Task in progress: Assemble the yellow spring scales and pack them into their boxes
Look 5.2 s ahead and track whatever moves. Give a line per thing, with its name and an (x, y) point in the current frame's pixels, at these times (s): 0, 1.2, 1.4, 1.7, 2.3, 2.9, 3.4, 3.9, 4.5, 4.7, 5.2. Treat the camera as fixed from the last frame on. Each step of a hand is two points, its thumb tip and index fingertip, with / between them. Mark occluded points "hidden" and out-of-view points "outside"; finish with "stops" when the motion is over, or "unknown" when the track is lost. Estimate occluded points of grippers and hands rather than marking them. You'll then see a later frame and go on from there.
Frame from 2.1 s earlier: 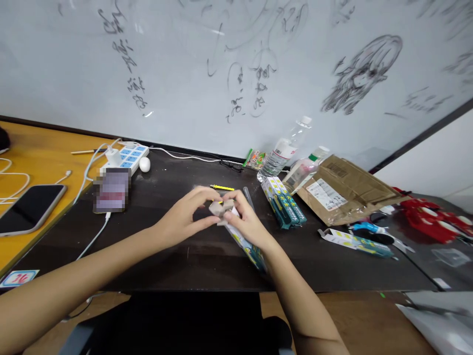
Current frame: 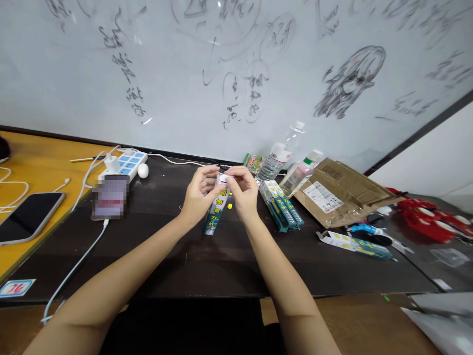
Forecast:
teal and white long box: (217, 207) (216, 206) (216, 199) (217, 196) (221, 197) (220, 201) (226, 206) (226, 201) (235, 217) (235, 220) (221, 201)
left hand: (238, 182)/(231, 166) (233, 186)/(236, 172) (227, 190)/(227, 169) (227, 216)/(225, 187) (226, 226)/(229, 195) (232, 226)/(231, 201) (234, 229)/(234, 209) (233, 234)/(241, 219) (230, 245)/(245, 238) (231, 250)/(246, 243) (226, 234)/(236, 224)
right hand: (243, 173)/(242, 172) (237, 187)/(239, 170) (226, 207)/(236, 181) (227, 211)/(237, 188) (231, 208)/(241, 186) (240, 198)/(240, 194) (238, 198)/(239, 202) (238, 202)/(237, 198) (257, 192)/(265, 180) (256, 193)/(261, 182) (229, 208)/(237, 190)

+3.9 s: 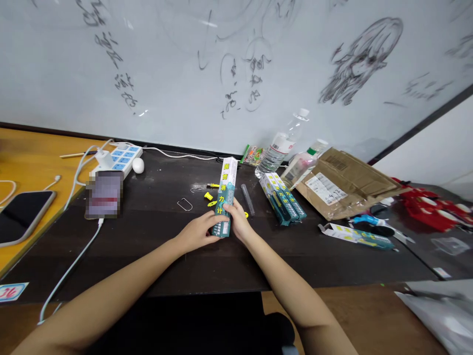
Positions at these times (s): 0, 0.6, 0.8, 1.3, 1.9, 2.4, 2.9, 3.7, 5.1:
teal and white long box: (225, 196) (234, 213) (234, 217) (220, 197) (219, 189) (251, 176) (282, 186) (284, 188) (291, 192)
left hand: (233, 230)/(241, 215) (230, 241)/(245, 233) (231, 246)/(247, 238) (225, 230)/(236, 219) (230, 221)/(236, 213) (230, 222)/(240, 210) (230, 224)/(241, 214) (232, 227)/(238, 225) (201, 191)/(205, 189)
right hand: (237, 198)/(236, 193) (257, 186)/(266, 174) (256, 188)/(262, 176) (229, 204)/(237, 185) (230, 204)/(232, 197) (265, 194)/(270, 188) (306, 190)/(309, 187) (279, 192)/(283, 180) (233, 209)/(227, 207)

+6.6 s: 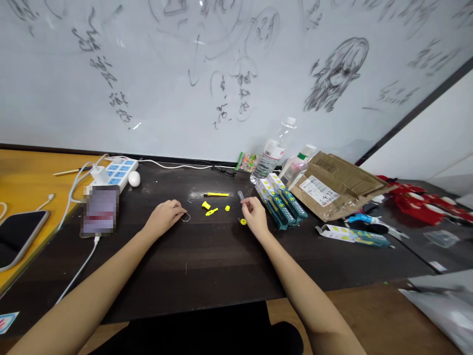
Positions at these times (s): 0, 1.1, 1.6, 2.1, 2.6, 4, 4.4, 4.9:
yellow rod with metal hook: (217, 194) (217, 194) (212, 191) (205, 224) (207, 215) (202, 225) stops
left hand: (199, 207)/(202, 207) (199, 207)/(199, 210) (202, 207)/(204, 207) (217, 215)/(219, 211) (209, 203)/(207, 205) (216, 221)/(220, 219) stops
right hand: (258, 200)/(255, 200) (247, 201)/(242, 199) (230, 188)/(229, 189) (224, 221)/(223, 221) (232, 211)/(232, 215) (251, 210)/(248, 207) (260, 217)/(257, 214) (256, 215)/(252, 211)

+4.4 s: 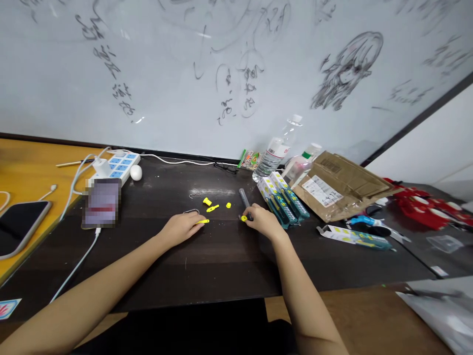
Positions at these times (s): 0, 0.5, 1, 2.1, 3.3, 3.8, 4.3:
yellow rod with metal hook: (202, 222) (201, 222) (194, 214) (182, 200) (183, 201) (188, 206) (196, 215)
left hand: (216, 218)/(219, 216) (217, 218)/(220, 217) (213, 209)/(215, 207) (199, 195)/(202, 197) (201, 195)/(203, 198) (206, 201)/(207, 204) (213, 209)/(216, 211)
right hand: (260, 215)/(258, 212) (256, 212)/(253, 209) (250, 212)/(248, 209) (249, 212)/(248, 208) (244, 210)/(242, 206) (231, 203)/(229, 201) (246, 201)/(242, 201)

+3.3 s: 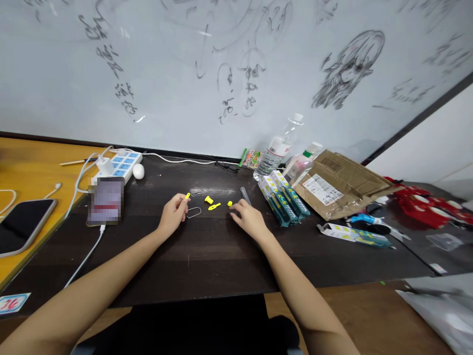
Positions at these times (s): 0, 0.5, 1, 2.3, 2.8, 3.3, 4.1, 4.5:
yellow rod with metal hook: (186, 199) (191, 204) (199, 213) (202, 220) (203, 222) (204, 222) stops
yellow round cap with hole: hidden hidden hidden hidden (243, 217) (237, 216) (214, 216) (210, 221)
left hand: (203, 194)/(205, 196) (209, 199)/(210, 202) (216, 207)/(218, 209) (220, 213)/(221, 218) (220, 216)/(222, 220) (220, 217)/(220, 220) (220, 214)/(222, 217) (217, 220)/(223, 212)
right hand: (246, 209)/(244, 205) (233, 201)/(231, 200) (248, 200)/(243, 199) (252, 205)/(250, 199) (260, 214)/(255, 210) (249, 213)/(250, 209) (226, 213)/(233, 213) (221, 220)/(226, 215)

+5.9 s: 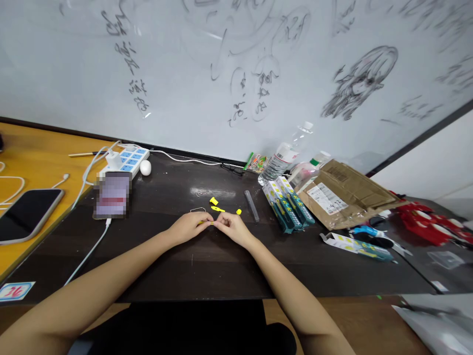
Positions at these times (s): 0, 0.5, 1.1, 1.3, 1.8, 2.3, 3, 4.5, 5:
yellow rod with metal hook: (205, 223) (196, 205) (199, 206) (194, 220) (193, 219) (201, 229) (207, 221) (204, 210) (209, 223)
yellow round cap with hole: hidden hidden hidden (191, 225) (191, 224) (195, 237) hidden hidden hidden
left hand: (224, 217)/(228, 218) (214, 200)/(214, 200) (217, 202)/(217, 201) (220, 200)/(219, 202) (220, 198)/(216, 199) (228, 213)/(225, 216) (227, 215)/(225, 216) (223, 207)/(223, 210) (227, 218)/(224, 224)
right hand: (229, 215)/(234, 220) (224, 197)/(221, 193) (223, 189)/(221, 187) (228, 209)/(231, 209) (228, 219)/(232, 217) (229, 214)/(231, 212) (230, 216)/(230, 220) (238, 212)/(239, 216) (231, 220)/(231, 222)

